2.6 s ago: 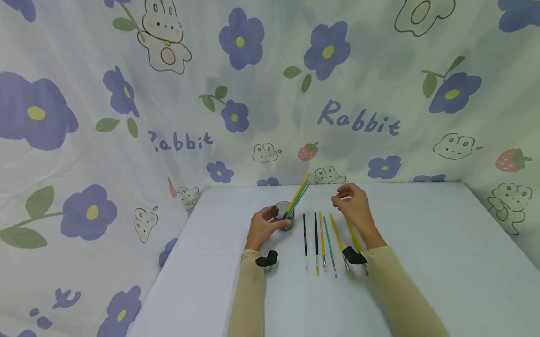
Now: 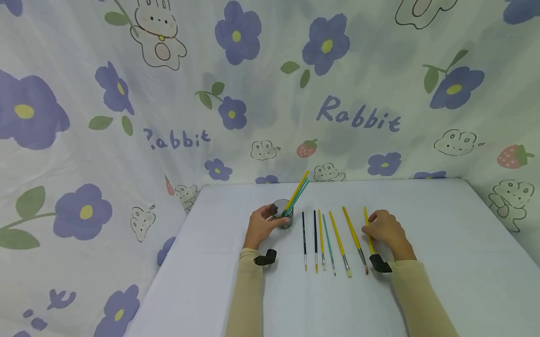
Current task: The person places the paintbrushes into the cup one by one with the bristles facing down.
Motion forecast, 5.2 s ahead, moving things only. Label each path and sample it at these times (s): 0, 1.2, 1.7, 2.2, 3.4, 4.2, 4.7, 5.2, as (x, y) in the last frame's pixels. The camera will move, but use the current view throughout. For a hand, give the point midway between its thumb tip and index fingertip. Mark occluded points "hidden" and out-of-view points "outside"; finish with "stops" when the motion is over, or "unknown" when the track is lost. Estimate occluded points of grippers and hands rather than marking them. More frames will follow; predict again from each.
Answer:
yellow paintbrush with pale bristles: (371, 240) (353, 216) (342, 203) (329, 194) (308, 189) (300, 195) (297, 198) (296, 200)
right hand: (361, 229) (351, 203) (341, 194) (330, 187) (307, 183) (297, 189) (294, 193) (294, 194)

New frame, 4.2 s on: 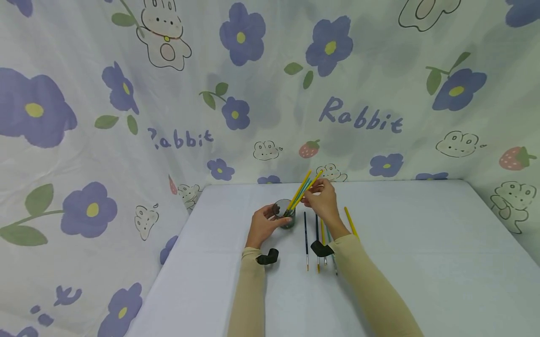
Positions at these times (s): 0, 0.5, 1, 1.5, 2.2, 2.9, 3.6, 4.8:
right hand: (300, 189) (296, 193) (296, 194) (308, 192) (341, 198) (349, 208) (344, 223) (344, 225)

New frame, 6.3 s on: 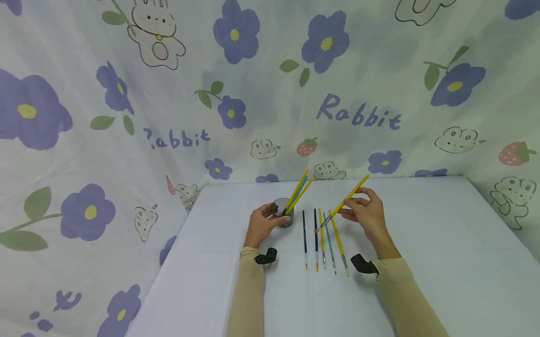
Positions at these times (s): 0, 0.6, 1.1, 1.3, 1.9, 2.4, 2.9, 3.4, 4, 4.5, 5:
thick yellow paintbrush with brown bristles: (343, 203) (329, 192) (319, 186) (316, 187) (308, 188) (305, 188) (302, 191) (297, 196) stops
right hand: (342, 195) (327, 186) (315, 181) (312, 180) (305, 182) (302, 181) (297, 186) (294, 191) (302, 191) (322, 195) (333, 204)

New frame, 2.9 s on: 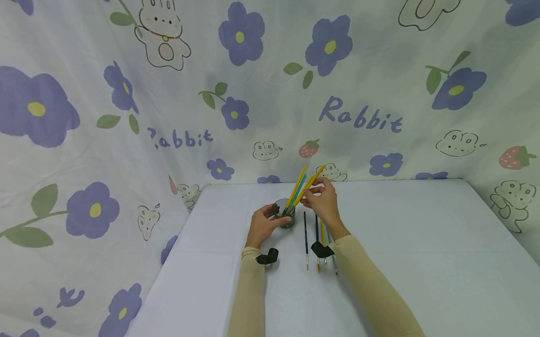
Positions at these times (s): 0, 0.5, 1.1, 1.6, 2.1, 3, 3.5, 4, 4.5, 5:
yellow flat paintbrush with pale bristles: (340, 243) (340, 243) (340, 243) (340, 243) (340, 243) (340, 243) (341, 243) (346, 245) (344, 242) (340, 231)
right hand: (299, 187) (296, 192) (304, 192) (324, 196) (334, 205) (329, 226) (331, 230) (333, 237) (333, 229) (334, 217)

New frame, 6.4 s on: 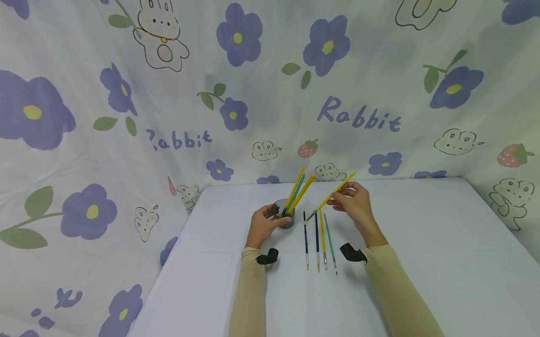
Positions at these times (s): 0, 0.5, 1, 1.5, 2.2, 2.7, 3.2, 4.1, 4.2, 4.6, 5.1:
yellow flat paintbrush with pale bristles: (329, 198) (322, 193) (313, 191) (307, 191) (302, 195) (301, 197) stops
right hand: (327, 191) (319, 186) (311, 184) (302, 187) (297, 191) (295, 194) (293, 196) (306, 198) (309, 198) (320, 203) (324, 217)

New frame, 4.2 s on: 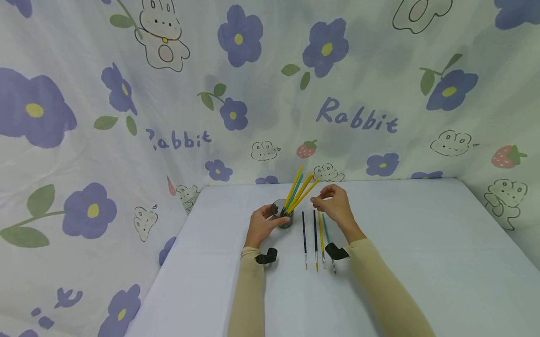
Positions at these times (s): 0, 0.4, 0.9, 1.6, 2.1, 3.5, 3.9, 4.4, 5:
thin teal paintbrush: (329, 243) (329, 243) (329, 243) (329, 244) (339, 244) (334, 222) (333, 218) (327, 204) (316, 196)
right hand: (308, 197) (318, 203) (322, 217) (320, 231) (329, 235) (330, 214) (330, 212) (326, 200) (313, 192)

